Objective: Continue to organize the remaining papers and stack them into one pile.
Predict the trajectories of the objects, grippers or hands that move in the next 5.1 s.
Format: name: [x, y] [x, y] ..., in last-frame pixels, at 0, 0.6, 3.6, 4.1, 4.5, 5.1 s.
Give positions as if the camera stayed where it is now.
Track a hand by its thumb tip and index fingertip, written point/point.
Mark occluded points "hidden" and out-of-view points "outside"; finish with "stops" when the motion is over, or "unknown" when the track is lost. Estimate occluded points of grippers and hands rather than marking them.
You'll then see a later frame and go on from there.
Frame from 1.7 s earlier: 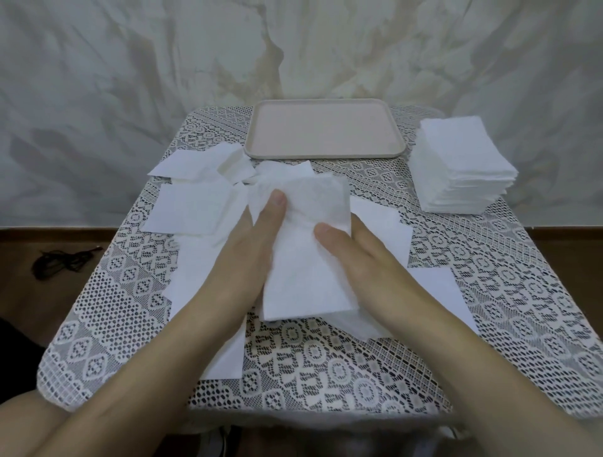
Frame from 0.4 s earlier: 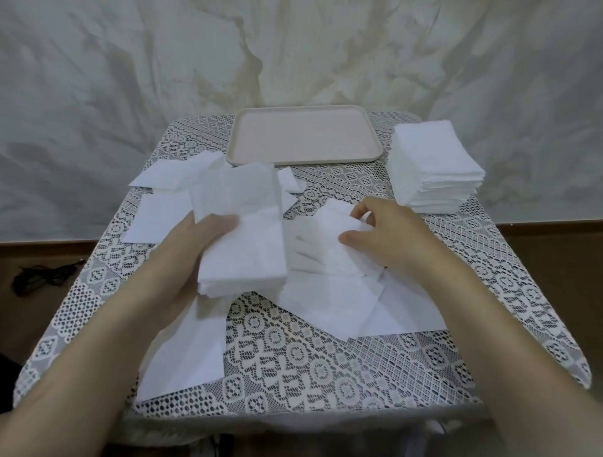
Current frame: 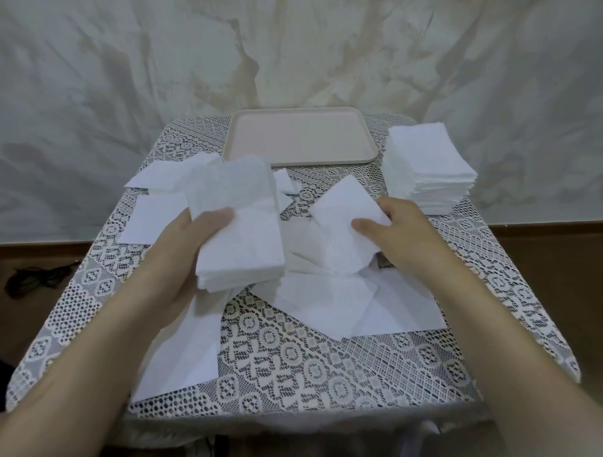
thick stack of white paper napkins: [236, 223] [236, 225] [234, 224] [241, 231] [239, 233] [262, 229]
small bunch of white paper napkins: [347, 223] [334, 231] [341, 231] [320, 192] [300, 219] [302, 213]
left hand: [227, 210]/[232, 207] [226, 210]/[231, 206] [237, 212]/[240, 212] [247, 207]/[241, 195] [238, 191]/[246, 195] [245, 206]/[253, 196]
right hand: [356, 221]/[358, 225] [345, 230]/[349, 229] [345, 232]/[343, 226] [336, 203]/[334, 177] [311, 222]/[313, 206] [328, 203]/[325, 208]

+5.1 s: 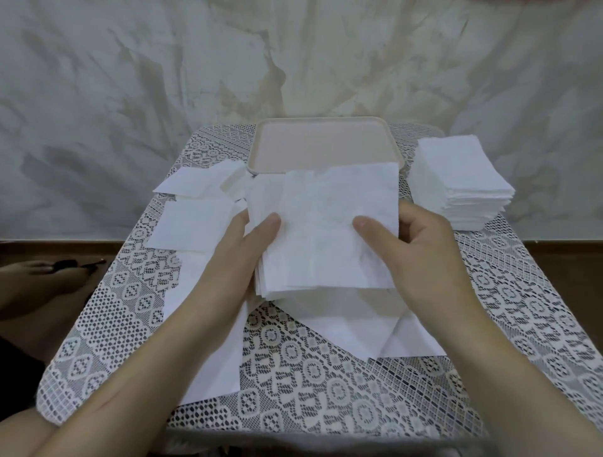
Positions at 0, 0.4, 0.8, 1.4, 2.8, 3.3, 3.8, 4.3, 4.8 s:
thick stack of white paper napkins: [287, 240] [290, 243] [292, 243] [300, 240] [321, 252] [330, 257] [329, 248] [331, 250] [324, 230]
small bunch of white paper napkins: [330, 226] [315, 229] [315, 232] [305, 235] hidden hidden hidden hidden hidden
left hand: [273, 218]/[279, 207] [281, 220]/[281, 206] [278, 221]/[280, 205] [280, 227]/[278, 205] [307, 292]/[288, 213] unknown
right hand: [357, 218]/[354, 222] [340, 222]/[338, 224] [357, 218]/[365, 232] [324, 220]/[335, 225] [343, 268]/[362, 174] [329, 308]/[346, 228] [327, 308]/[339, 226] [328, 301]/[345, 230] [347, 238]/[356, 218]

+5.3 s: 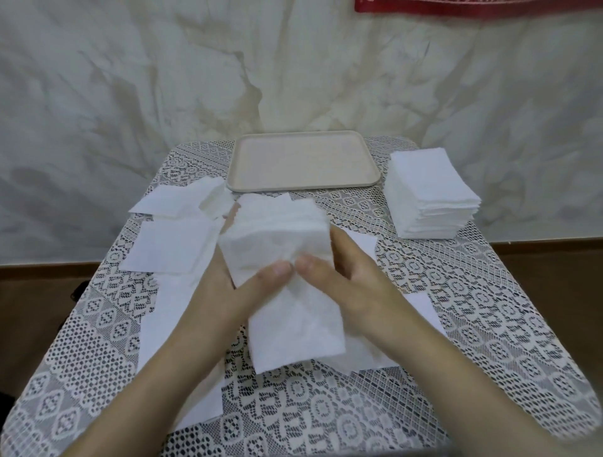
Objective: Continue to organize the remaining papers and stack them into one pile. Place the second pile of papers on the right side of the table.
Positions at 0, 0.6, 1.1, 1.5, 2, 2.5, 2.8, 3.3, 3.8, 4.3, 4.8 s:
thick stack of white paper napkins: [287, 283] [280, 290] [285, 297] [294, 291] [320, 286] [369, 271] [455, 281] [519, 268] [509, 265] [504, 268] [490, 269]
left hand: [290, 271]/[277, 221] [267, 286]/[259, 229] [308, 301]/[300, 249] [292, 281]/[296, 248] [315, 285]/[310, 247] [338, 257]/[339, 239] [414, 263]/[413, 269] [502, 249]/[481, 266] [502, 245]/[475, 259] [478, 248]/[448, 261] [434, 216]/[399, 219]
right hand: [291, 259]/[296, 227] [281, 298]/[293, 238] [291, 274]/[296, 244] [300, 262]/[304, 249] [329, 251]/[321, 273] [388, 254]/[374, 248] [467, 262]/[447, 261] [518, 244]/[503, 253] [508, 242]/[487, 252] [505, 245]/[493, 254] [534, 234]/[536, 235]

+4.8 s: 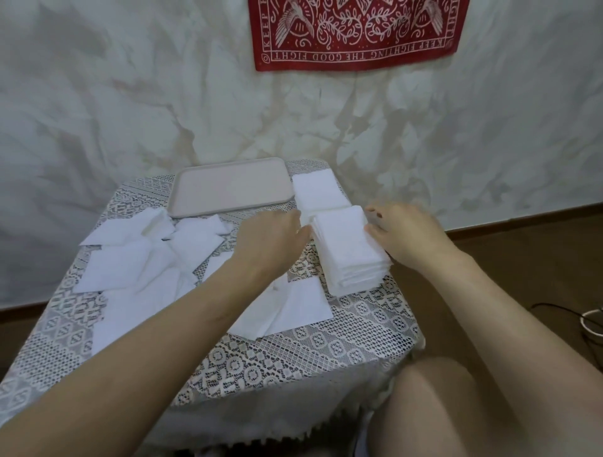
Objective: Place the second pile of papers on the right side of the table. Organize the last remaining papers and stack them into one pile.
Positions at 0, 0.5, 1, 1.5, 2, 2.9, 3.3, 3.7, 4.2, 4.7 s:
thin stack of white paper napkins: hidden hidden hidden hidden hidden [206, 243] [206, 243] [205, 244] [201, 250] [192, 262]
left hand: [306, 221]/[289, 225] [229, 242]/[221, 219] [161, 275]/[153, 243] [152, 290]/[149, 276] [140, 286]/[141, 275] [197, 277]/[198, 268] [206, 267]/[208, 265] [198, 271]/[201, 267] [198, 271]/[194, 250] [183, 263]/[180, 284]
right hand: [371, 225]/[376, 226] [288, 229]/[295, 210] [202, 263]/[205, 236] [181, 272]/[197, 270] [146, 263]/[175, 268] [235, 256]/[236, 247] [237, 259]/[240, 235] [236, 250]/[232, 248] [229, 258]/[226, 261] [208, 253]/[210, 258]

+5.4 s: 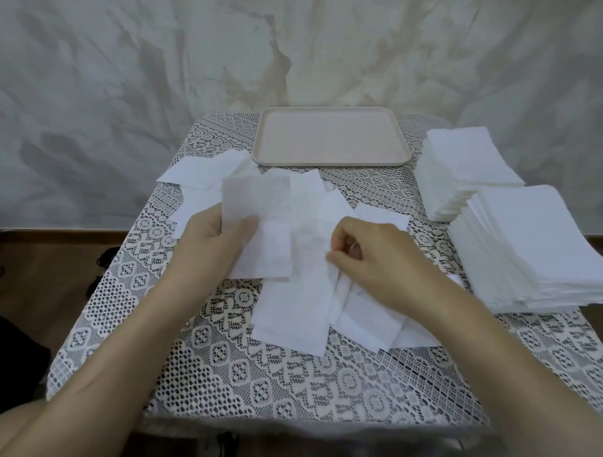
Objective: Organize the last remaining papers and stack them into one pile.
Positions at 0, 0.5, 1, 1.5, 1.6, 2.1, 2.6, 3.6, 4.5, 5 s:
thin stack of white paper napkins: [256, 227] [256, 232] [272, 236] [301, 246] [303, 247] [297, 245] [297, 248] [259, 234] stops
white paper napkin: [296, 287] [312, 270] [321, 245] [307, 249] [308, 249] [299, 246] [297, 249] hidden hidden hidden
white paper napkin: [290, 330] [290, 330] [290, 330] [290, 330] [290, 330] [290, 330] [290, 330] [294, 311] [338, 259] [330, 264]
left hand: [251, 217]/[261, 227] [249, 215]/[268, 223] [267, 219]/[291, 229] [277, 224]/[307, 233] [281, 224]/[308, 232] [273, 221]/[295, 241] [292, 241]/[302, 238] [253, 220]/[271, 217] stops
right hand: [330, 255]/[338, 254] [333, 247]/[341, 253] [341, 214]/[367, 224] [326, 219]/[345, 230] [326, 221]/[345, 232] [324, 227]/[329, 248] [320, 231]/[326, 245] [322, 267]/[329, 258] [356, 231]/[360, 231] [337, 240]/[337, 240]

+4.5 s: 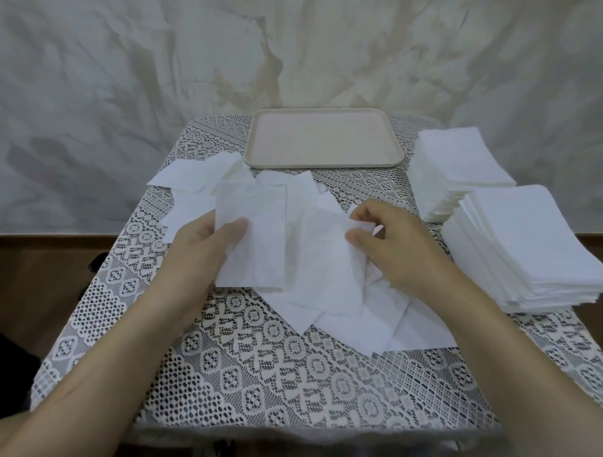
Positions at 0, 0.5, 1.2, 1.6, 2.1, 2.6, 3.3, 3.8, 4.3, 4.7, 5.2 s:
thin stack of white paper napkins: [251, 236] [249, 237] [275, 240] [286, 248] [287, 249] [271, 237] [259, 238] [257, 242] [251, 236] [250, 236] [242, 236]
white paper napkin: [330, 262] [321, 268] [326, 237] [316, 245] [313, 248] [270, 238] hidden hidden hidden hidden hidden
white paper napkin: [294, 306] [294, 306] [294, 306] [294, 306] [294, 306] [294, 306] [306, 282] [308, 259] [330, 249] [325, 262] [352, 272]
left hand: [242, 222]/[263, 220] [241, 223]/[262, 219] [258, 219]/[285, 219] [269, 223]/[300, 222] [271, 228]/[296, 226] [248, 221]/[269, 219] [241, 227]/[260, 219] [239, 231]/[257, 222] [233, 226]/[251, 216] [234, 226]/[251, 217] [224, 227]/[241, 219]
right hand: [349, 233]/[353, 233] [329, 242]/[330, 242] [338, 213]/[333, 210] [326, 220]/[329, 222] [329, 220]/[347, 233] [325, 230]/[336, 239] [339, 250]/[348, 255] [318, 247]/[339, 245] [359, 227]/[355, 229] [327, 228]/[337, 222] [357, 227]/[377, 244]

